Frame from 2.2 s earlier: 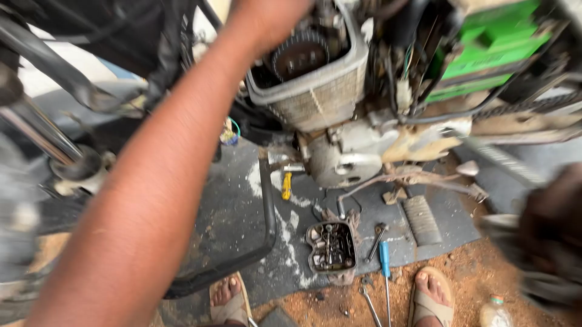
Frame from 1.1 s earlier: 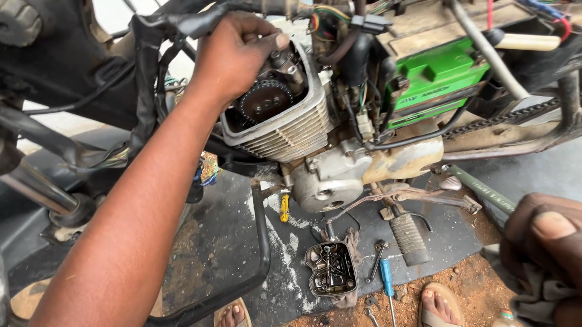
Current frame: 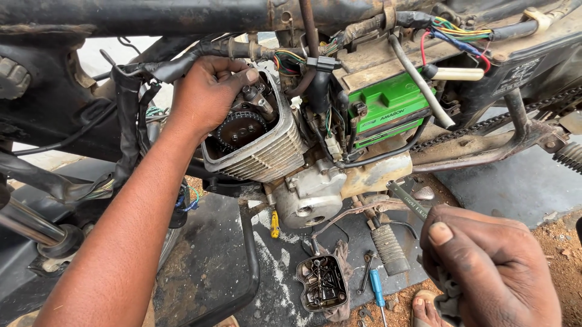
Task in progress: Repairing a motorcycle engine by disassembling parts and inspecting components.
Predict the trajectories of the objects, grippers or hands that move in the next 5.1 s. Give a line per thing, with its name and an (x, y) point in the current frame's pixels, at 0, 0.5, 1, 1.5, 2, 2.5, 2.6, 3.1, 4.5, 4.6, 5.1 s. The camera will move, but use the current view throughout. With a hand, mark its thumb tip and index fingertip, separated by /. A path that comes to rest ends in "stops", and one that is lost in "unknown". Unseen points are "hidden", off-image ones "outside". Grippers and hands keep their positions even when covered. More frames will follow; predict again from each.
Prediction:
silver ring spanner: (424, 213) (423, 206) (429, 202) (431, 199) (427, 198) (363, 161) (325, 144) (240, 117) (271, 130) (275, 130) (283, 133)
grey cloth rag: (447, 298) (446, 305) (462, 245) (464, 244) (459, 242) (383, 254) (342, 234) (248, 184) hidden hidden hidden
left hand: (256, 77)/(244, 72) (258, 83)/(251, 77) (262, 79)/(259, 76) (262, 80)/(258, 75) (264, 80)/(259, 76) (230, 70)/(246, 80) (225, 68)/(247, 81) (238, 68)/(252, 96) (239, 76)/(243, 63) (240, 75)/(244, 61) (247, 79)/(255, 69)
right hand: (442, 230)/(455, 259) (431, 227)/(450, 261) (427, 220)/(434, 246) (425, 217)/(445, 246) (422, 217)/(449, 248) (460, 200)/(435, 244) (406, 182)/(387, 224) (284, 126)/(281, 163) (307, 116)/(300, 75) (311, 115)/(306, 79) (324, 117)/(315, 91)

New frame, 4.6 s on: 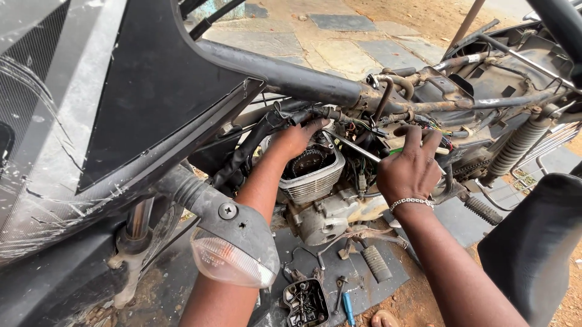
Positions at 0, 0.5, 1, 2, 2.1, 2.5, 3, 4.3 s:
silver ring spanner: (373, 157) (374, 160) (383, 154) (346, 154) (355, 161) (360, 160) (369, 155) (371, 151)
right hand: (402, 151)/(403, 133) (406, 153)/(403, 139) (413, 145)/(418, 134) (352, 176)/(347, 157) (359, 172)/(353, 156) (355, 163)/(362, 163) (369, 160)/(377, 154) (377, 161)/(375, 149)

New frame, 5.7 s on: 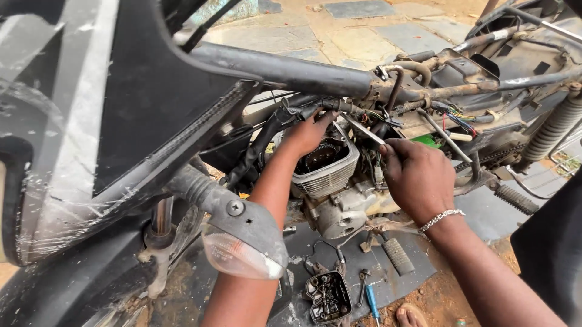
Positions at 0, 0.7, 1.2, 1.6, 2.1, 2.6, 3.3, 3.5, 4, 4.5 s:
silver ring spanner: (378, 140) (414, 195) (433, 195) (431, 195) (422, 196) (411, 195) (389, 199) (386, 198) (380, 197) (354, 167)
left hand: (335, 115)/(322, 107) (339, 125)/(326, 123) (336, 127)/(319, 124) (335, 126)/(318, 124) (334, 125)/(318, 123) (305, 125)/(298, 122) (280, 147)/(276, 144) (278, 146)/(276, 145) (280, 152)/(273, 146) (291, 146)/(283, 143)
right hand: (384, 148)/(386, 145) (429, 214)/(429, 204) (447, 213)/(446, 203) (446, 215)/(445, 205) (438, 216)/(436, 207) (428, 212)/(427, 203) (410, 217)/(410, 206) (407, 217)/(406, 206) (402, 217)/(402, 207) (374, 184)/(374, 174)

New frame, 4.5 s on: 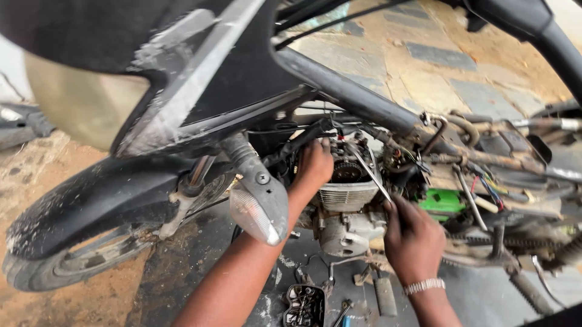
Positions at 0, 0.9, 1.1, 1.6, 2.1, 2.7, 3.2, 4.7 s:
silver ring spanner: (376, 182) (369, 154) (370, 150) (365, 144) stops
grey cloth rag: hidden (439, 219) (439, 210) (437, 187) (436, 165) (443, 149) (452, 147) (432, 164)
left hand: (326, 147)/(321, 143) (323, 128)/(321, 126) (323, 128)/(318, 129) (318, 130)/(314, 128) (319, 134)/(312, 129) (319, 134)/(315, 129) (320, 135)/(316, 128) (318, 136)/(310, 131)
right hand: (390, 204)/(393, 196) (376, 168)/(375, 156) (381, 165)/(376, 154) (375, 150)/(376, 156) (388, 123)/(396, 120) (382, 126)/(391, 120) (388, 121)/(397, 119) (366, 153)/(366, 154)

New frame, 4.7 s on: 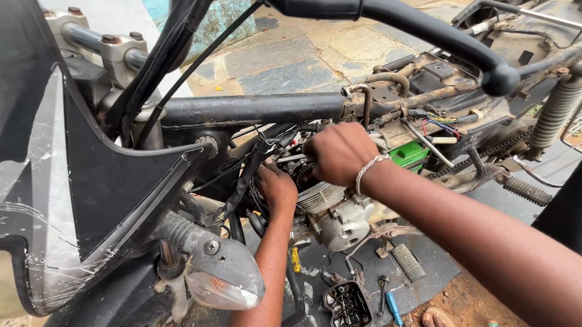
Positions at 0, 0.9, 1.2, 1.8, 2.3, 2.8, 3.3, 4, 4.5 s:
silver ring spanner: (307, 155) (309, 149) (308, 147) (305, 154) (292, 172) (299, 167) (303, 159) (303, 158) (298, 169)
grey cloth rag: (378, 143) (381, 138) (382, 137) (383, 136) (368, 185) (372, 153) (372, 128) (373, 155) (374, 174)
right hand: (317, 162)/(317, 162) (323, 113)/(333, 111) (318, 116)/(327, 109) (322, 154)/(308, 153) (304, 181)/(312, 183) (305, 178)/(318, 177) (306, 162)/(316, 158) (304, 163)/(322, 159) (302, 176)/(314, 175)

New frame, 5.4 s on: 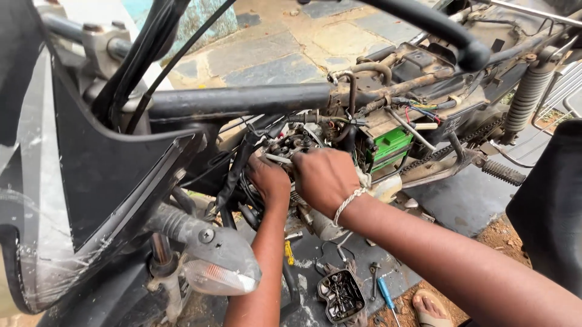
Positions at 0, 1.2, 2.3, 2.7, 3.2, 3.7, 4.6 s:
silver ring spanner: (291, 163) hidden (305, 121) (307, 130) (308, 135) (309, 139) (295, 184)
left hand: (262, 153)/(253, 148) (423, 138)/(408, 118) (270, 149)/(257, 144) (268, 150)/(254, 145) (272, 155)/(266, 152) (272, 170)/(266, 145) (276, 145)/(264, 152)
right hand: (298, 171)/(303, 170) (276, 165)/(278, 164) (321, 94)/(331, 93) (325, 111)/(339, 101) (318, 114)/(327, 120) (313, 120)/(315, 138) (292, 192)/(295, 201)

